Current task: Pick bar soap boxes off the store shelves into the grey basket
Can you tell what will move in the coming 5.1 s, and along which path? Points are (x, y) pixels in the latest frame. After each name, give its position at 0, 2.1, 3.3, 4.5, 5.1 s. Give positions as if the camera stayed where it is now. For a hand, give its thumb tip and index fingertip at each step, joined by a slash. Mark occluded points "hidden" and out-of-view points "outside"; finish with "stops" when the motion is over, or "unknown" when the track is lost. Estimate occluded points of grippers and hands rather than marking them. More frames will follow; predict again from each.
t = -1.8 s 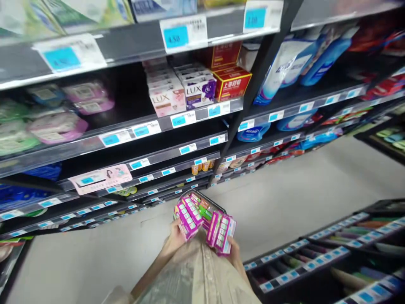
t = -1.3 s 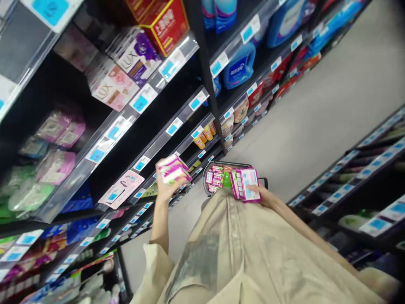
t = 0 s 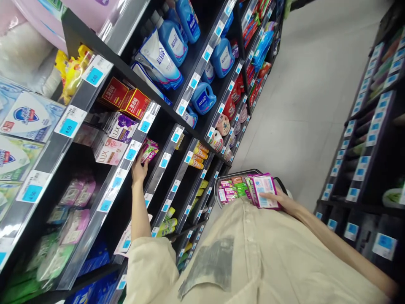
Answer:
magenta soap packs: (149, 152) (145, 144) stops
magenta soap packs: (263, 191) (270, 183) (240, 182) (233, 192) (224, 193)
left hand: (148, 158)/(143, 150) (149, 144)/(140, 143) (219, 186)/(219, 183) (214, 185)/(226, 184) (221, 192)/(222, 184)
right hand: (259, 196)/(254, 185) (266, 186)/(261, 176) (234, 181)/(240, 176) (240, 201)/(228, 181) (219, 190)/(223, 173)

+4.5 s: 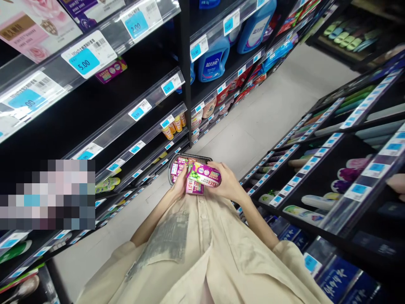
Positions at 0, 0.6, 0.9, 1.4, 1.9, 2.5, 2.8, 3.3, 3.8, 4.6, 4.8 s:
magenta soap packs: (204, 176) (195, 174) (201, 184) (210, 172) (188, 163) (118, 79) (119, 75) (119, 74) (123, 72) hidden hidden
left hand: (187, 163)/(196, 165) (193, 173)/(192, 164) (202, 191)/(199, 172) (204, 179)/(190, 159) (185, 168)/(175, 154) (126, 85)/(105, 68) (124, 84)/(104, 64) (123, 78)/(108, 61) (122, 82)/(107, 68) (185, 194)/(187, 192) (177, 196)/(178, 193)
right hand: (208, 186)/(205, 165) (195, 171)/(204, 156) (196, 174)/(198, 166) (208, 163)/(210, 158) (195, 172)/(203, 150) (209, 169)/(205, 165) (213, 167)/(210, 167) (210, 166)/(208, 166) (211, 167)/(211, 166) (219, 181)/(220, 185) (212, 188)/(217, 189)

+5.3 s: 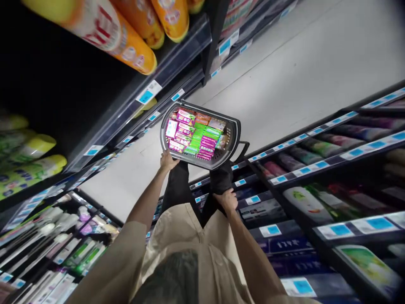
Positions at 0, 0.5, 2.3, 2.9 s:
magenta soap pack: (184, 132) (184, 132) (184, 132) (196, 148)
magenta soap pack: (179, 144) (179, 144) (183, 143) (197, 153)
left hand: (179, 160)/(169, 148) (185, 148)/(169, 139) (187, 144)/(175, 135) (203, 152)/(195, 143)

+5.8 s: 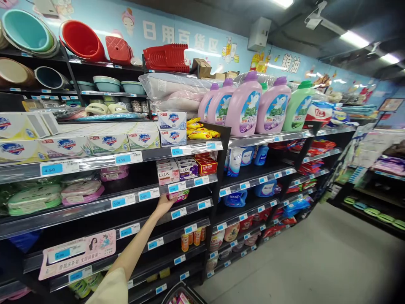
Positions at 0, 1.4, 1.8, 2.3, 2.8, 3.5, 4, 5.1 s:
magenta soap pack: hidden hidden outside outside outside outside (184, 260) (180, 195)
left hand: (179, 196)/(175, 191) (177, 194)/(181, 190) (202, 289)/(203, 282) outside outside/(192, 303) outside (184, 264)/(182, 248) (179, 198)/(176, 192)

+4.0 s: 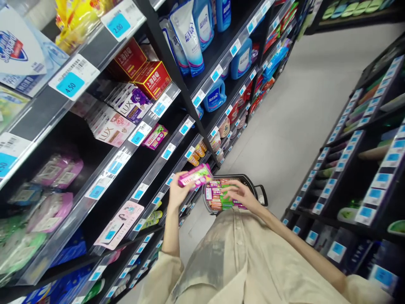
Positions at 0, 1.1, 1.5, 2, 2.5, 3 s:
magenta soap pack: (195, 177) (158, 139) (158, 138) (157, 140) hidden hidden
left hand: (194, 181)/(188, 173) (157, 142)/(150, 140) (159, 142)/(150, 139) (180, 165)/(178, 163) (228, 218)/(227, 218) (215, 199)/(209, 193)
right hand: (227, 193)/(225, 185) (242, 188)/(238, 187) (243, 187)/(240, 187) (249, 190)/(250, 191) (246, 195)/(248, 193) (223, 195)/(220, 189)

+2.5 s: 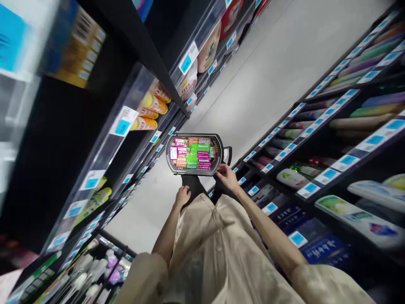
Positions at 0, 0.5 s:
left hand: (191, 191)/(191, 190) (180, 159)/(173, 152)
right hand: (216, 173)/(218, 167) (189, 155)/(186, 148)

